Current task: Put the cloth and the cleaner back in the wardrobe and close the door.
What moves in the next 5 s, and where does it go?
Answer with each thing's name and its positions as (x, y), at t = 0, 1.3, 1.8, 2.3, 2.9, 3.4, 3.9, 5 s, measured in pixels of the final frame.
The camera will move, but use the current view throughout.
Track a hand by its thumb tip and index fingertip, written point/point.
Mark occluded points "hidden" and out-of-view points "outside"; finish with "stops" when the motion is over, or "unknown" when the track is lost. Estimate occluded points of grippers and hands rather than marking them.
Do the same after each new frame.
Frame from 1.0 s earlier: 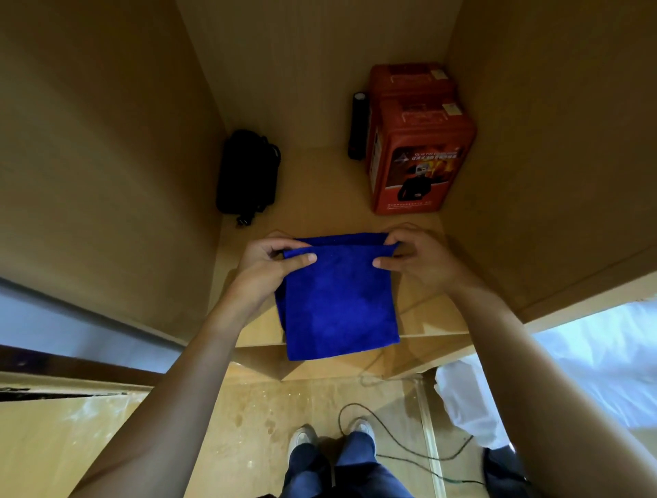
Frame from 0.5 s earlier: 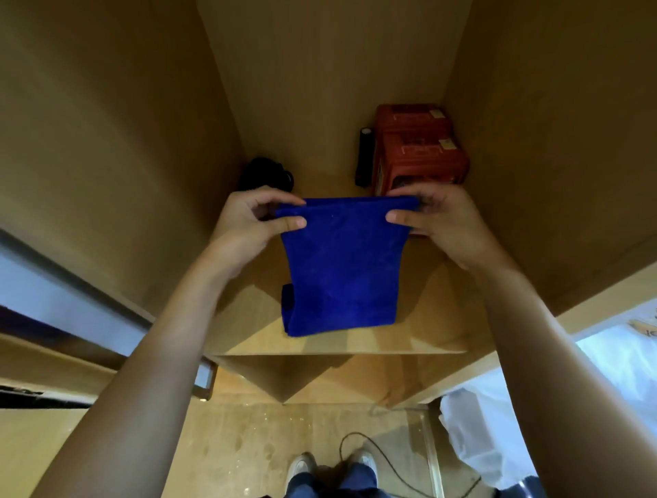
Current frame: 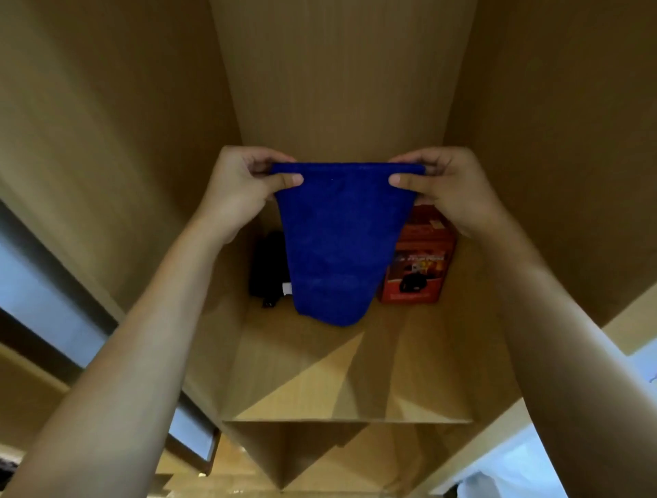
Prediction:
blue cloth: (342, 238) (335, 296) (334, 291) (332, 304) (338, 325) (334, 307) (337, 336) (336, 347)
left hand: (300, 177)/(299, 162) (304, 246)/(307, 241) (298, 248)/(303, 238) (284, 208)/(287, 194) (306, 239)/(307, 236) (302, 248)/(304, 241) (304, 372)/(312, 361) (325, 320)/(319, 300)
right hand: (390, 178)/(386, 164) (365, 242)/(361, 237) (374, 248)/(368, 242) (395, 207)/(381, 200) (356, 237)/(354, 235) (357, 249)/(352, 246) (377, 366)/(365, 357) (345, 322)/(350, 299)

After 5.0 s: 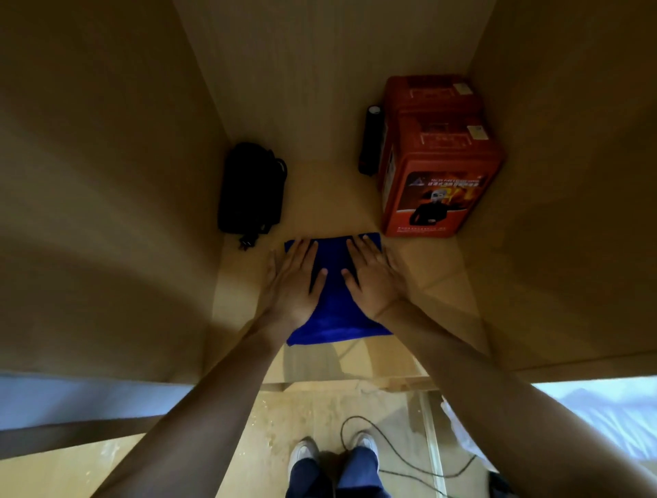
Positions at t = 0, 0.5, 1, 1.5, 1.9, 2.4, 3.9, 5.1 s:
blue cloth: (335, 296) (338, 292) (340, 310) (344, 314) (343, 315) (349, 342) outside (200, 357)
left hand: (321, 266)/(311, 239) (301, 254)/(302, 243) (292, 344)/(309, 324) (331, 292)/(324, 275) (333, 295)/(321, 284) (327, 337)/(301, 321) outside (183, 354)/(181, 347)
right hand: (346, 265)/(351, 236) (360, 252)/(356, 235) (380, 333)/(369, 317) (349, 288)/(348, 261) (350, 296)/(350, 279) (372, 341)/(377, 311) outside/(117, 487) (212, 357)/(223, 344)

